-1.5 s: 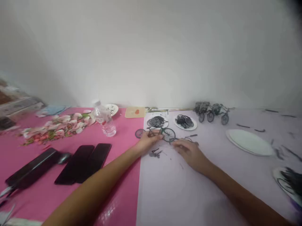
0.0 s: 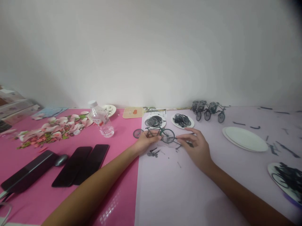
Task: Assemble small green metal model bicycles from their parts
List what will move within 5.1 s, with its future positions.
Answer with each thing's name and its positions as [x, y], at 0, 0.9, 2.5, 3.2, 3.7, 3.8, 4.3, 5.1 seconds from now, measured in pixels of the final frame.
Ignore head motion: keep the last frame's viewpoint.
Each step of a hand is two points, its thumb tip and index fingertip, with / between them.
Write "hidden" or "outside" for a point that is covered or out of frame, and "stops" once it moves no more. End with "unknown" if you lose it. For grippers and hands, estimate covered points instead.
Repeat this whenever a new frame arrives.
right hand: [179, 139]/[185, 129] [173, 144]/[176, 139] [165, 135]/[166, 129] [164, 139]/[166, 132] stops

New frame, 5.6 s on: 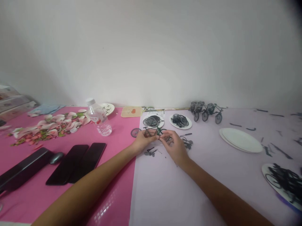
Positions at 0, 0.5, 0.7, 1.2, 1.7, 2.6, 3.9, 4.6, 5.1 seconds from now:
right hand: [162, 138]/[164, 132] [164, 136]/[169, 126] [165, 136]/[168, 129] [164, 136]/[167, 128] [166, 135]/[169, 128] [168, 133]/[170, 126] [178, 171]/[176, 162] stops

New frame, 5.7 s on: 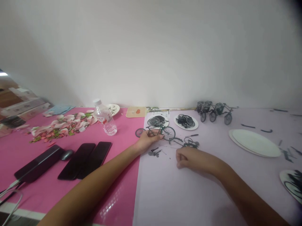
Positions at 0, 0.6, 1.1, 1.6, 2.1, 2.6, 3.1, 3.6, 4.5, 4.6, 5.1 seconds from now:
thin metal pin: [180, 159] [173, 150] [168, 143] [169, 140] [169, 140] [169, 140] [170, 138] [174, 137] [174, 137] [173, 138] [169, 139]
right hand: [180, 166]/[182, 165] [175, 151]/[178, 154] [171, 141]/[170, 144] [173, 139]/[172, 139] [171, 139]/[173, 139] [171, 139]/[173, 140] [172, 137]/[176, 145] [175, 134]/[176, 135] [175, 134]/[177, 135] [175, 134]/[178, 139] [170, 140]/[174, 142]

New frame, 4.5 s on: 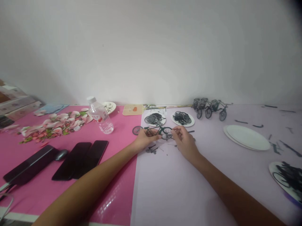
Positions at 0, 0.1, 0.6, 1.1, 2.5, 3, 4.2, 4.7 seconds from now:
right hand: [172, 131]/[174, 132] [172, 131]/[175, 135] [167, 137]/[171, 139] [169, 135]/[170, 144] [168, 135]/[170, 142] [168, 135]/[171, 144] stops

